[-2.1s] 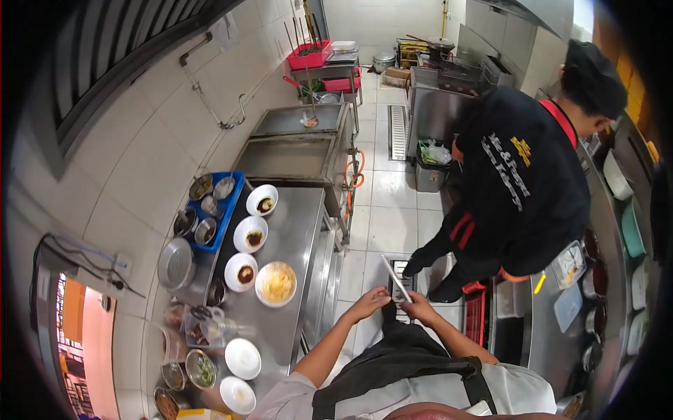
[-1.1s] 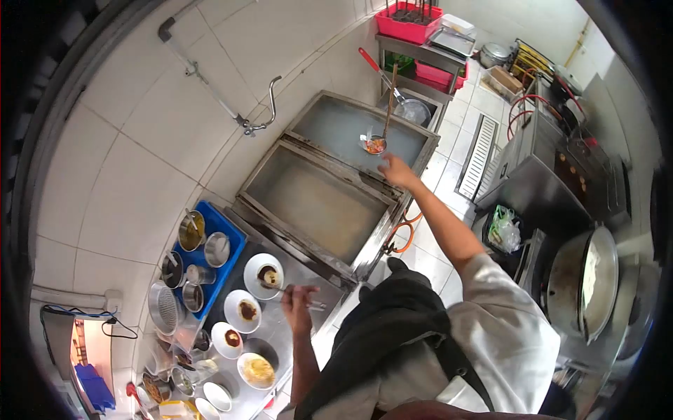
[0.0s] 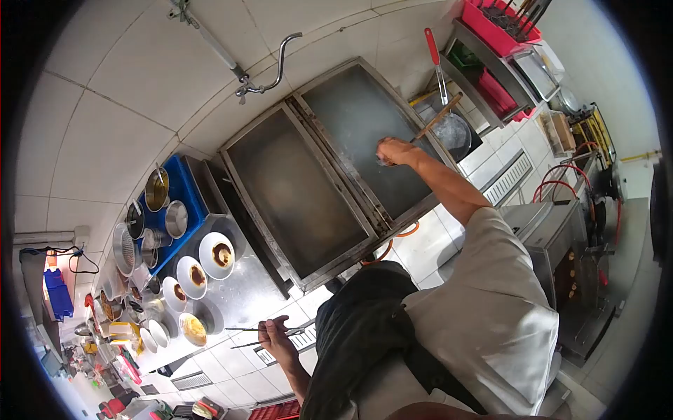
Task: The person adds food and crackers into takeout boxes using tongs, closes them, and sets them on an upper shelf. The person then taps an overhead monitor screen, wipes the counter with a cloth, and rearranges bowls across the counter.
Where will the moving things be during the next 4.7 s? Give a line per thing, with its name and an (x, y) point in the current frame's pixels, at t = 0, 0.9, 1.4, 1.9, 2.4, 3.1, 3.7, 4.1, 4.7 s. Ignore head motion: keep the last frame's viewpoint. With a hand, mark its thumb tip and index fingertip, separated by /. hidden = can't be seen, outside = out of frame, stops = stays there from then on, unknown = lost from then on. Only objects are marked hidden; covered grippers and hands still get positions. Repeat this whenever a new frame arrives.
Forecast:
metal tongs: (261, 336) (277, 319) (273, 325) (280, 362) (271, 373) (237, 397) (218, 409) (193, 410) (182, 397)
bunch of red and orange sauce packets: (383, 153) (385, 157) (383, 148) (362, 151) (169, 343) (133, 377) (124, 356) stops
left hand: (266, 320)/(275, 325) (284, 306)/(292, 312) (280, 312)/(287, 319) (285, 359)/(293, 363) (275, 373)/(280, 375) (276, 409)/(284, 410) (217, 407)/(221, 409) (191, 407)/(194, 410) (180, 393)/(184, 397)
right hand: (386, 159)/(389, 158) (388, 169)/(384, 164) (391, 147)/(386, 146) (363, 143)/(359, 141) (165, 342)/(162, 340) (127, 374)/(126, 373) (118, 354)/(120, 353) (121, 350)/(116, 346) (117, 350)/(116, 348)

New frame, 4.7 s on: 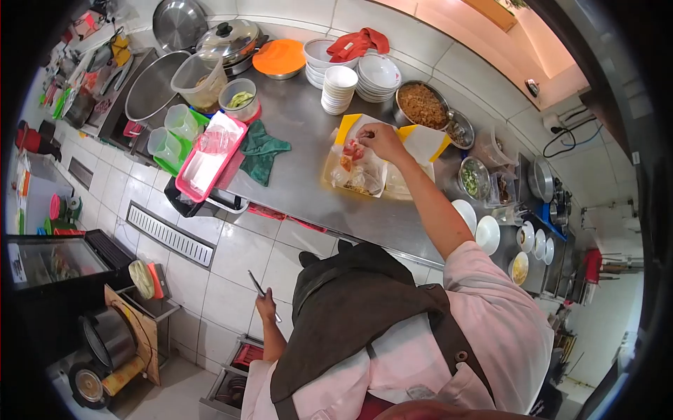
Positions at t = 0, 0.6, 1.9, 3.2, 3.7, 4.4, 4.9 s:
metal tongs: (263, 295) (259, 285) (274, 311) (277, 298) (266, 288) (272, 272) (291, 242)
bunch of red and orange sauce packets: (352, 152) (383, 153) hidden (350, 159) stops
small clear bag of orange sauce: hidden (347, 156) (329, 156) hidden (407, 180) stops
left hand: (268, 288)/(269, 298) (264, 278)/(265, 287) (278, 303)/(279, 308) (282, 291)/(281, 297) (272, 281)/(273, 287) (280, 268)/(279, 273) (298, 250)/(303, 249)
right hand: (361, 142)/(359, 136) (394, 145)/(393, 140) (334, 159)/(339, 159) (397, 171)/(393, 163) (338, 177)/(336, 176) (349, 246)/(343, 241) (309, 250)/(306, 249)

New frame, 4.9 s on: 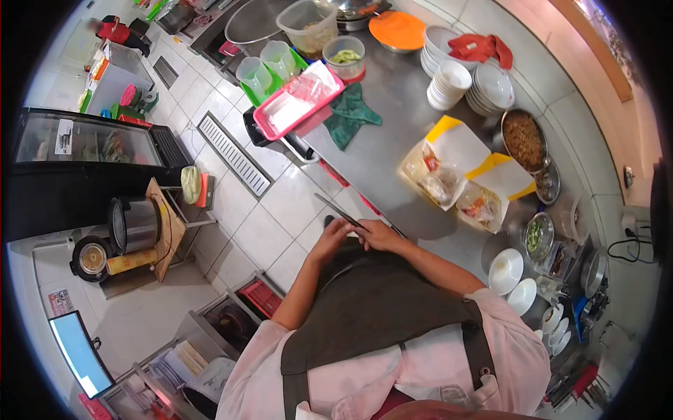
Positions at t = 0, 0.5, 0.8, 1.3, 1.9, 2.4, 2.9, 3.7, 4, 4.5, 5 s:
metal tongs: (343, 214) (334, 90) (346, 61) (350, 59) (355, 57) (355, 57) (350, 54) (344, 48) (337, 43) (349, 49) (417, 122)
portion of cucumber slices: hidden hidden hidden hidden hidden hidden hidden hidden hidden (341, 56) (400, 97)
left hand: (346, 225)/(351, 225) (239, 253)/(242, 259) (233, 234)/(236, 236) (252, 231)/(255, 233) (299, 197)/(302, 197) (416, 166)/(418, 165) (414, 148)/(420, 137) (346, 142)/(344, 135) (344, 142)/(343, 137) (346, 147)/(347, 143) (351, 149)/(351, 145)
right hand: (357, 230)/(354, 228) (329, 108)/(330, 108) (342, 70)/(347, 78) (359, 55)/(361, 58) (348, 205)/(349, 207) (442, 170)/(444, 163) (432, 158)/(434, 152) (348, 43)/(351, 45) (338, 37)/(341, 40) (356, 47)/(359, 49) (416, 137)/(424, 132)

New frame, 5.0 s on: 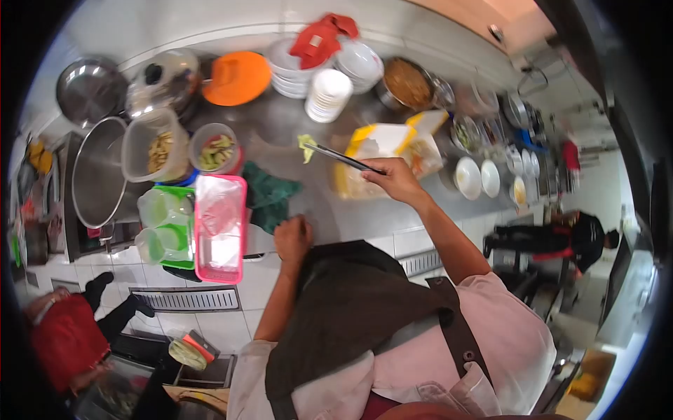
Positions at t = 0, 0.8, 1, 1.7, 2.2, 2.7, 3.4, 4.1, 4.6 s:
metal tongs: (345, 159) (397, 189) (394, 186) (219, 146) (218, 149) (235, 127) (444, 182) (439, 176) (322, 175)
portion of cucumber slices: (306, 147) (360, 191) stops
portion of cucumber slices: hidden hidden hidden hidden (214, 152) (211, 133) (419, 165) (410, 174) (410, 174)
right hand: (364, 176)/(361, 164) (419, 196)/(414, 187) (416, 192)/(410, 182) (236, 138)/(237, 137) (231, 148)/(231, 145) (255, 130)/(249, 129) (460, 197)/(455, 186) (457, 186)/(450, 177) (354, 193)/(344, 175)

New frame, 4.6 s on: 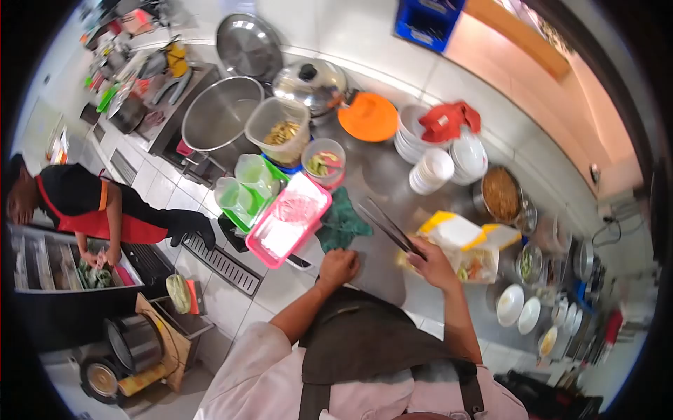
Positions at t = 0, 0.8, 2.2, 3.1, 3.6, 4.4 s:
metal tongs: (392, 230) (274, 131) (277, 120) (442, 287) (450, 292) (448, 293)
portion of fried cracker sticks: hidden (258, 134) (253, 122) (428, 271) (437, 276) hidden
right hand: (408, 257)/(409, 239) (287, 128)/(290, 127) (290, 123)/(294, 119) (451, 303)/(453, 298) (459, 305)/(458, 305) (455, 306)/(456, 305)

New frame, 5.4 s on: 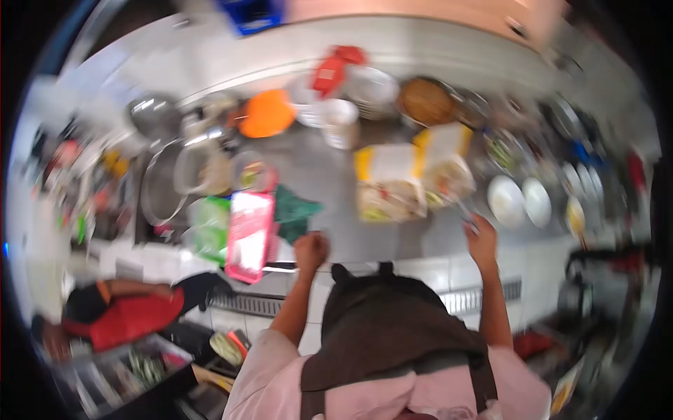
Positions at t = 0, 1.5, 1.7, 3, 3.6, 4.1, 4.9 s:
metal tongs: (464, 211) (418, 207) (418, 200) hidden hidden hidden hidden
yellow and white takeout box: (389, 185) (387, 179) (382, 178) stops
left hand: (322, 241)/(320, 238) (399, 212)/(392, 199) (398, 206)/(389, 201) (404, 216)/(401, 207) (401, 210)/(398, 208) (423, 195)/(420, 190) (419, 204)/(420, 192)
right hand: (467, 226)/(470, 214) (415, 213)/(415, 214) (414, 211)/(416, 210) (476, 360)/(479, 359) (495, 345)/(492, 343) (504, 345)/(502, 345) (493, 340)/(491, 339)

